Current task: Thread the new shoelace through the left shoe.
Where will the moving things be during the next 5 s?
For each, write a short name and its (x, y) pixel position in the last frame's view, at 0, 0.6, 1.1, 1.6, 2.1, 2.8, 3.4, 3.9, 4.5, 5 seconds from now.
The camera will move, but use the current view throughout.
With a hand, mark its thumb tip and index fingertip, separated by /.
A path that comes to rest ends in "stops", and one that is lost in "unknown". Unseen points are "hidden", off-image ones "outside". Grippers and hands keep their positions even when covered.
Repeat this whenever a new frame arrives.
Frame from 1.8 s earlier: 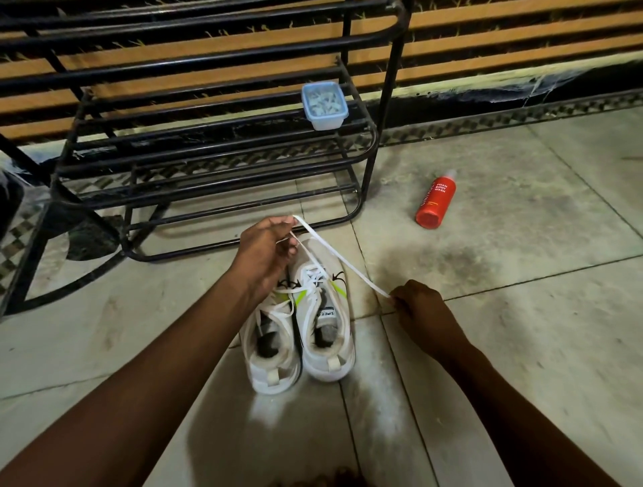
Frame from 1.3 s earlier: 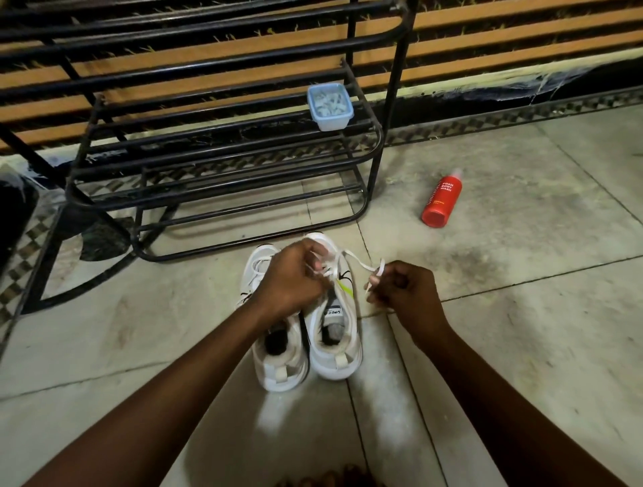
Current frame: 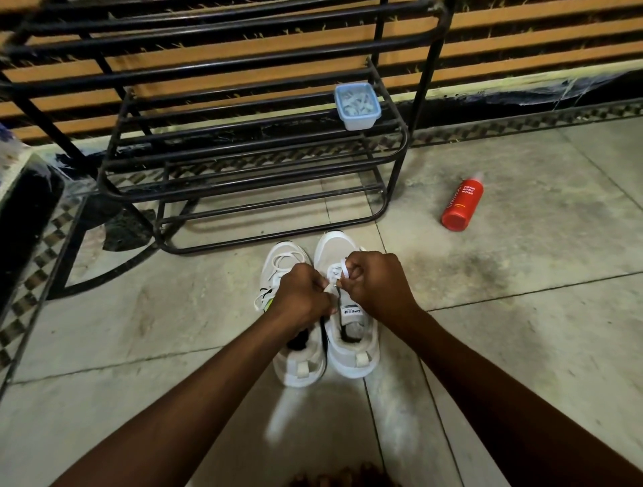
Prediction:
white shoelace: (341, 269) (339, 270) (343, 268) (348, 269) (338, 274) (336, 275) (334, 279) (333, 270) (305, 239) (309, 257)
left hand: (333, 306)/(326, 291) (335, 301)/(326, 290) (324, 304)/(328, 288) (320, 275)/(325, 267) (307, 250)/(314, 244) (320, 267)/(318, 264) (326, 288)/(326, 277) (329, 248)/(328, 248) (245, 249)/(250, 252) (247, 278)/(248, 282)
right hand: (338, 281)/(355, 280) (338, 286)/(351, 286) (332, 284)/(344, 286) (349, 310)/(352, 289) (353, 308)/(354, 286) (357, 307)/(356, 291) (356, 307)/(355, 294) (348, 292)/(358, 275) (356, 232)/(356, 231) (357, 232)/(356, 234)

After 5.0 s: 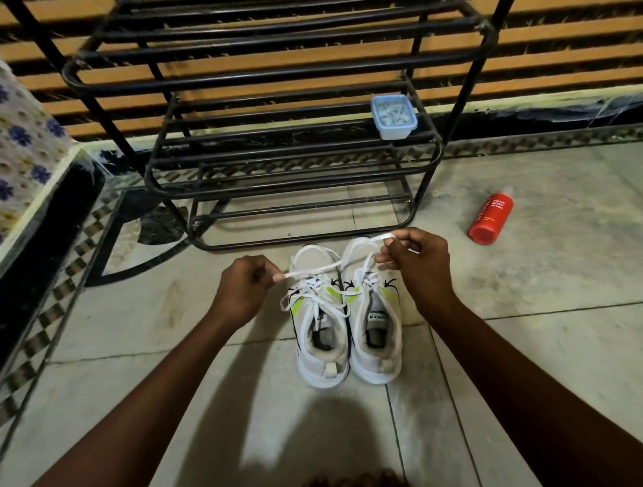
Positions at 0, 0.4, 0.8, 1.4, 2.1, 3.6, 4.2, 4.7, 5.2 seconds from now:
white shoelace: (340, 261) (353, 262) (368, 274) (379, 275) (385, 277) (374, 276) stops
left hand: (277, 277)/(279, 281) (335, 279)/(336, 276) (363, 289)/(361, 289) (374, 281)/(370, 284) (384, 286)/(379, 293) (375, 290)/(369, 288) (378, 289)/(381, 291) stops
right hand: (389, 239)/(387, 241) (387, 285)/(385, 272) (387, 300)/(390, 290) (394, 300)/(398, 288) (392, 302)/(400, 288) (384, 297)/(409, 283) (384, 298)/(407, 284) (387, 296)/(416, 286) (391, 296)/(416, 285)

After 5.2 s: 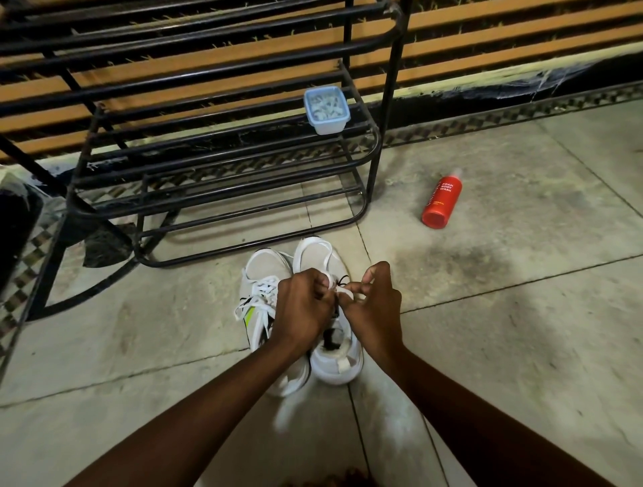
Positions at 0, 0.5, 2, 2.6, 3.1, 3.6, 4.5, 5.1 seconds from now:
white shoelace: (329, 274) (328, 273) (349, 266) (343, 275) (349, 267) (338, 250) (345, 254) (318, 275)
left hand: (328, 292)/(328, 293) (328, 287)/(323, 293) (327, 294)/(329, 267) (327, 293)/(325, 272) (345, 285)/(347, 255) (326, 247)/(328, 246) (337, 316)/(325, 289) (305, 309)/(305, 317)
right hand: (343, 293)/(364, 280) (353, 289)/(348, 283) (382, 239)/(377, 243) (377, 267)/(373, 270) (366, 255)/(357, 253) (388, 273)/(380, 277) (378, 286)/(373, 293) (323, 292)/(327, 295)

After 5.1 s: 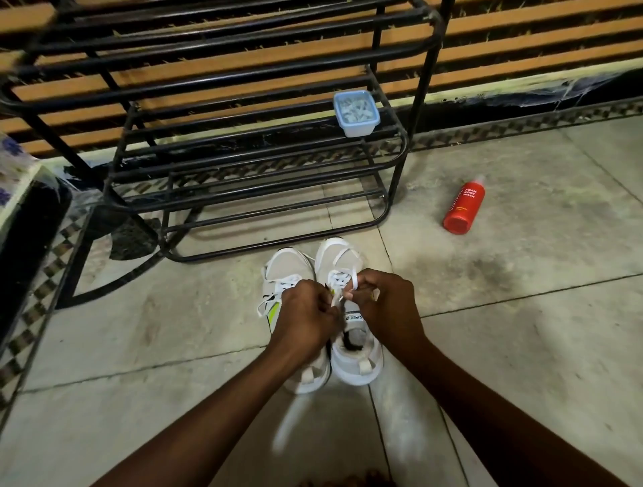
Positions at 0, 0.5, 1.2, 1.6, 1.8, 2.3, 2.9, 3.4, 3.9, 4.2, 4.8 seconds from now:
white shoelace: (345, 275) (339, 280) (337, 278) (337, 274) (337, 275) (344, 278) (347, 280) (350, 283) (350, 280) (350, 281) (327, 287)
left hand: (331, 308)/(330, 316) (334, 308)/(331, 313) (333, 307)/(333, 311) (337, 302)/(334, 308) (339, 301)/(335, 308) (319, 318)/(339, 305) (328, 308)/(340, 307) (332, 302)/(339, 308) (307, 301)/(317, 298) (331, 309)/(338, 296) (300, 218)/(303, 223)
right hand: (349, 292)/(353, 295) (351, 307)/(351, 300) (351, 302)/(357, 299) (346, 297)/(346, 292) (352, 292)/(356, 297) (339, 301)/(355, 303) (357, 304)/(358, 300) (357, 310)/(366, 286) (360, 310)/(372, 284) (358, 310)/(372, 283) (358, 310)/(373, 275)

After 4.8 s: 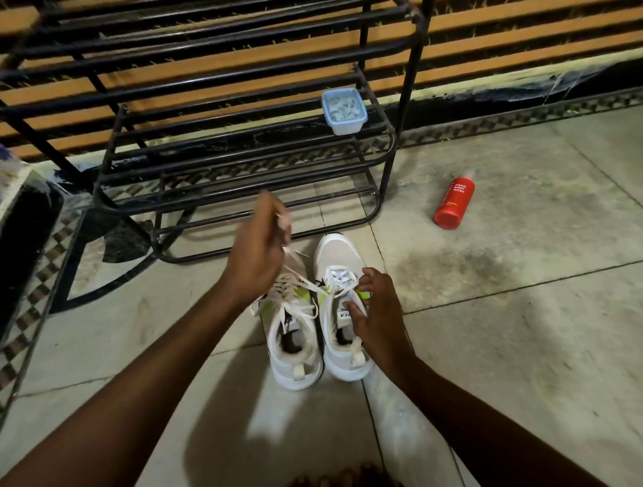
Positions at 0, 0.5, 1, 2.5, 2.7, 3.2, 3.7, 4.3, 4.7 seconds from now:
white shoelace: (316, 284) (320, 287) (337, 280) (310, 251) (322, 281) (337, 276) (341, 272) stops
left hand: (288, 217)/(291, 222) (288, 228)/(290, 245) (317, 297)/(326, 288) (261, 276)/(261, 283) (291, 279)/(291, 285) (341, 292)/(331, 295) (343, 293)/(343, 295) (349, 299)/(349, 302) (354, 292)/(354, 303)
right hand: (349, 306)/(363, 271) (352, 306)/(362, 273) (352, 305)/(360, 271) (358, 262)/(359, 243) (359, 277)/(372, 244) (360, 302)/(364, 284) (365, 305)/(368, 284) (360, 307)/(368, 285) (363, 309)/(368, 278)

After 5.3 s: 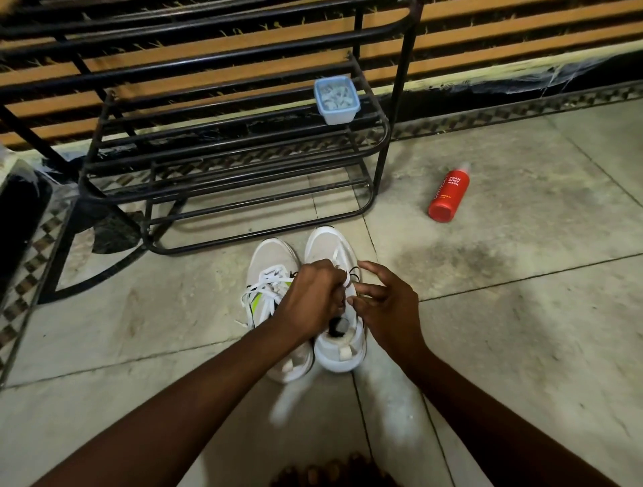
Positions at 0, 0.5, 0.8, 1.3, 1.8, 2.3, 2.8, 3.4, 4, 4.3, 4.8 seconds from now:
white shoelace: (340, 261) (334, 265) (340, 265) (334, 271) (357, 275) (358, 267) (351, 277) (339, 273) (335, 270) (332, 266) (330, 244)
left hand: (333, 290)/(336, 297) (343, 286)/(341, 289) (333, 283)/(340, 288) (354, 293)/(331, 275) (347, 302)/(311, 269) (348, 304)/(315, 278) (345, 303)/(323, 298) (329, 282)/(308, 299) (320, 245)/(323, 249) (310, 210)/(314, 214) (282, 189)/(311, 171)
right hand: (352, 302)/(358, 266) (346, 303)/(361, 263) (352, 298)/(358, 270) (359, 287)/(351, 289) (395, 265)/(400, 260) (389, 245)/(380, 255) (387, 277)/(385, 282) (366, 266)/(369, 270) (356, 248)/(361, 263) (359, 224)/(357, 245) (379, 150)/(352, 176)

